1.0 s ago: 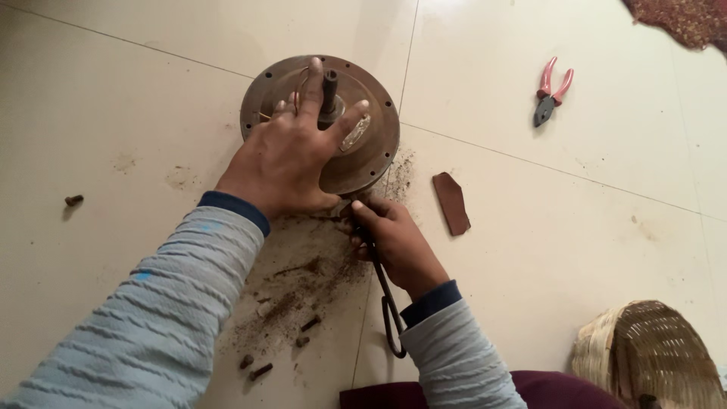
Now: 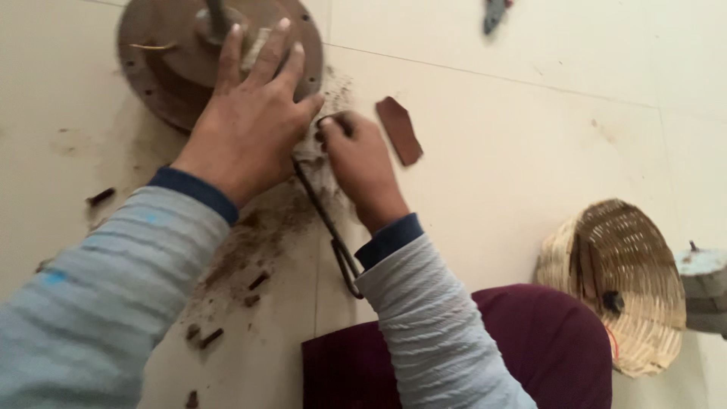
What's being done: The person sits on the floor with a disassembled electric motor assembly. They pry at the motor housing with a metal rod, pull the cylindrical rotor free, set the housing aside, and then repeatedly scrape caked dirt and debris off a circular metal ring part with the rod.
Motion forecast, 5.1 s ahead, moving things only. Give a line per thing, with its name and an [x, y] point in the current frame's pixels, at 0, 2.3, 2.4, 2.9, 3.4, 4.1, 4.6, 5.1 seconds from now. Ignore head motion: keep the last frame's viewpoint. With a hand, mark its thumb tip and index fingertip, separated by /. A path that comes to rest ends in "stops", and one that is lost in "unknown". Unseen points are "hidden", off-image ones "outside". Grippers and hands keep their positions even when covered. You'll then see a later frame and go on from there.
round brown fan motor housing: [219, 48] [197, 102] [197, 102] [197, 102] [217, 87] [219, 85] [213, 84] [201, 47]
grey cylindrical motor: [702, 290] [291, 127] [237, 135] [199, 180] [212, 189] [224, 183] [233, 178] [249, 152]
brown sandpaper piece: [399, 131] [399, 131] [399, 131] [399, 131] [399, 131] [399, 131] [399, 131] [389, 142]
left hand: [280, 129]/[315, 88] [237, 102]/[295, 104] [177, 117]/[235, 111] [168, 126]/[226, 135] [187, 141]/[204, 144] [205, 134]/[194, 164] [213, 121]/[202, 152] [223, 107]/[191, 132]

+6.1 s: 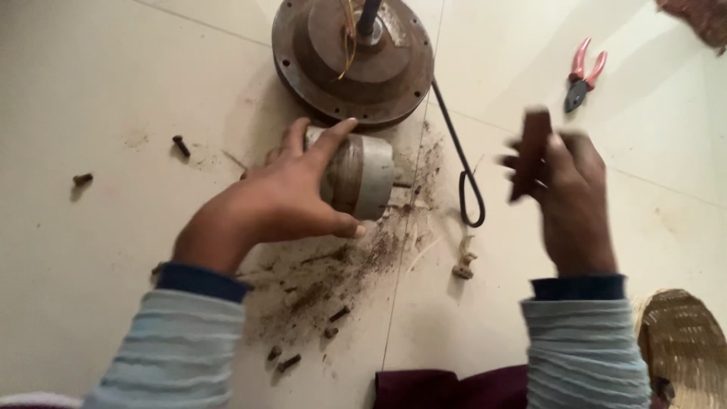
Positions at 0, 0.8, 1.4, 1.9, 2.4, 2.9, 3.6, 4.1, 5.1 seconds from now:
grey cylindrical motor: [346, 174] [359, 181] [368, 189] [376, 181] [381, 171] [387, 174] [387, 168] [376, 151] [371, 135]
black metal rod with loop handle: [458, 150] [458, 150] [458, 150] [458, 150] [458, 150] [487, 145] [459, 123] [513, 180] [513, 180]
brown sandpaper piece: [530, 153] [380, 169] [389, 135] [390, 139] hidden hidden hidden hidden [383, 154]
left hand: [348, 228]/[337, 123] [368, 215]/[347, 139] [380, 226]/[360, 155] [384, 217]/[361, 145] [380, 179]/[361, 150] [403, 224]/[363, 133] [398, 221]/[354, 109] [394, 192]/[359, 76] [380, 148]/[355, 92]
right hand: [547, 140]/[529, 140] [374, 157]/[386, 148] [386, 126]/[409, 132] [387, 127]/[407, 136] [381, 144]/[402, 158] [476, 135]/[494, 123] [466, 136]/[469, 134] [398, 121]/[391, 89] [387, 148]/[379, 100]

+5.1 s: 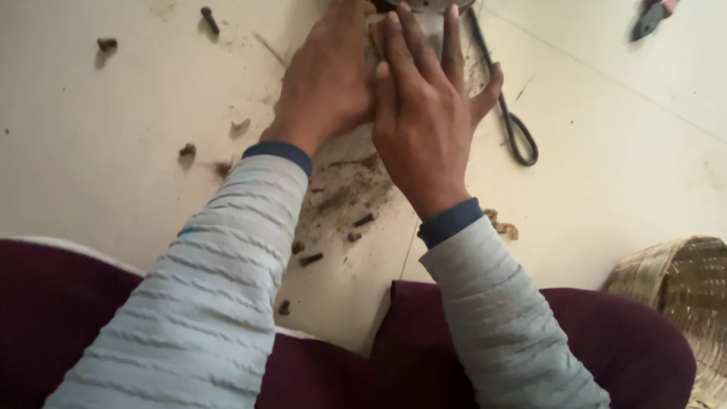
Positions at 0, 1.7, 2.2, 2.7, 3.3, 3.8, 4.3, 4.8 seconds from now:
grey cylindrical motor: [381, 48] hidden hidden [391, 47] [405, 59] [407, 64] [405, 69] [412, 77]

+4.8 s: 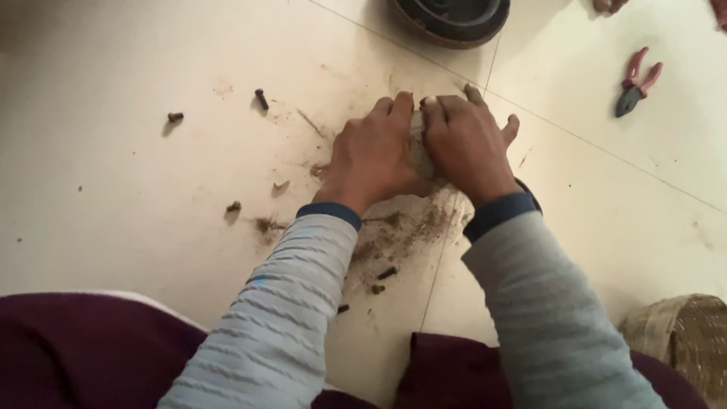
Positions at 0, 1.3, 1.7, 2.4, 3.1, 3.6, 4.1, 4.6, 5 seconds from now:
grey cylindrical motor: [420, 143] [420, 143] [419, 141] [418, 128] [419, 138] [418, 137] [416, 140] [416, 144] [407, 145]
left hand: [426, 181]/[406, 101] [427, 167]/[400, 105] [433, 174]/[400, 109] [436, 162]/[395, 100] [434, 175]/[397, 108] [434, 168]/[392, 112] [431, 171]/[389, 103] [420, 179]/[388, 98] [419, 191]/[389, 107]
right hand: [432, 106]/[425, 109] [434, 128]/[430, 109] [435, 134]/[431, 108] [440, 107]/[442, 91] [445, 114]/[448, 99] [439, 109]/[441, 94] [436, 133]/[440, 105] [419, 155]/[434, 118] [416, 131]/[427, 116]

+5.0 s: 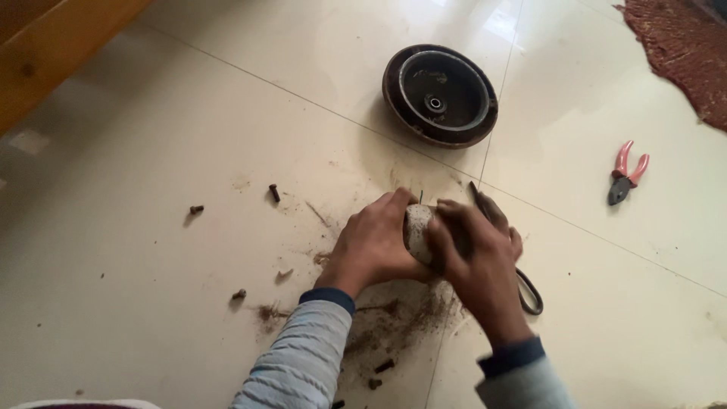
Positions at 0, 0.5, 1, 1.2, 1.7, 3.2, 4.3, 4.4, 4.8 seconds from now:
grey cylindrical motor: [424, 234] [425, 234] [423, 234] [427, 233] [428, 240] [444, 249] [425, 231] stops
brown sandpaper piece: [441, 223] [442, 226] [443, 233] [435, 224] [432, 221] [503, 258] [479, 236] [442, 249] [523, 229]
left hand: [434, 272]/[409, 204] [432, 266]/[407, 200] [432, 271]/[407, 200] [434, 267]/[407, 194] [437, 275]/[414, 203] [441, 297]/[413, 201] [419, 265]/[413, 191] [423, 272]/[413, 190] [422, 284]/[409, 190]
right hand: [431, 227]/[439, 213] [431, 241]/[439, 221] [436, 241]/[445, 223] [442, 219]/[447, 207] [438, 207]/[442, 200] [508, 246]/[514, 217] [452, 227]/[461, 231] [454, 225]/[466, 233] [514, 233]/[512, 243]

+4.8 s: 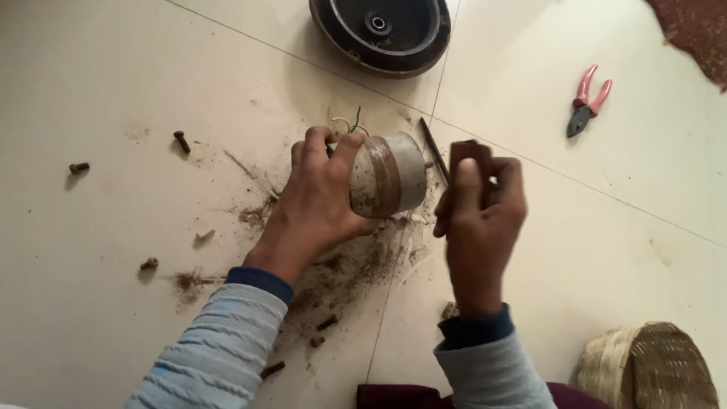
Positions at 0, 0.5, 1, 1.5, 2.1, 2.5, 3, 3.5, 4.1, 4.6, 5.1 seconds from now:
grey cylindrical motor: [381, 175] [373, 166] [367, 171] [374, 180] [371, 158] [376, 166] [373, 167] [381, 168] [381, 179] [379, 174] [383, 169]
brown sandpaper piece: [469, 165] [392, 176] [388, 134] [398, 149] [379, 143] [376, 145] [378, 140] hidden hidden hidden hidden
left hand: [377, 226]/[359, 131] [377, 208]/[357, 131] [371, 208]/[361, 139] [381, 211]/[371, 132] [369, 183]/[348, 106] [370, 191]/[360, 132] [363, 182]/[356, 133] [365, 185]/[356, 137] [370, 209]/[368, 141] [378, 204]/[370, 133] [383, 209]/[367, 142]
right hand: [460, 169]/[459, 180] [387, 165]/[395, 174] [387, 128]/[390, 139] [395, 148]/[402, 159] [387, 187]/[392, 155] [371, 181]/[374, 139] [388, 190]/[385, 153] [390, 190]/[375, 143] [399, 188]/[384, 151] [391, 178]/[379, 146] [392, 178]/[377, 151]

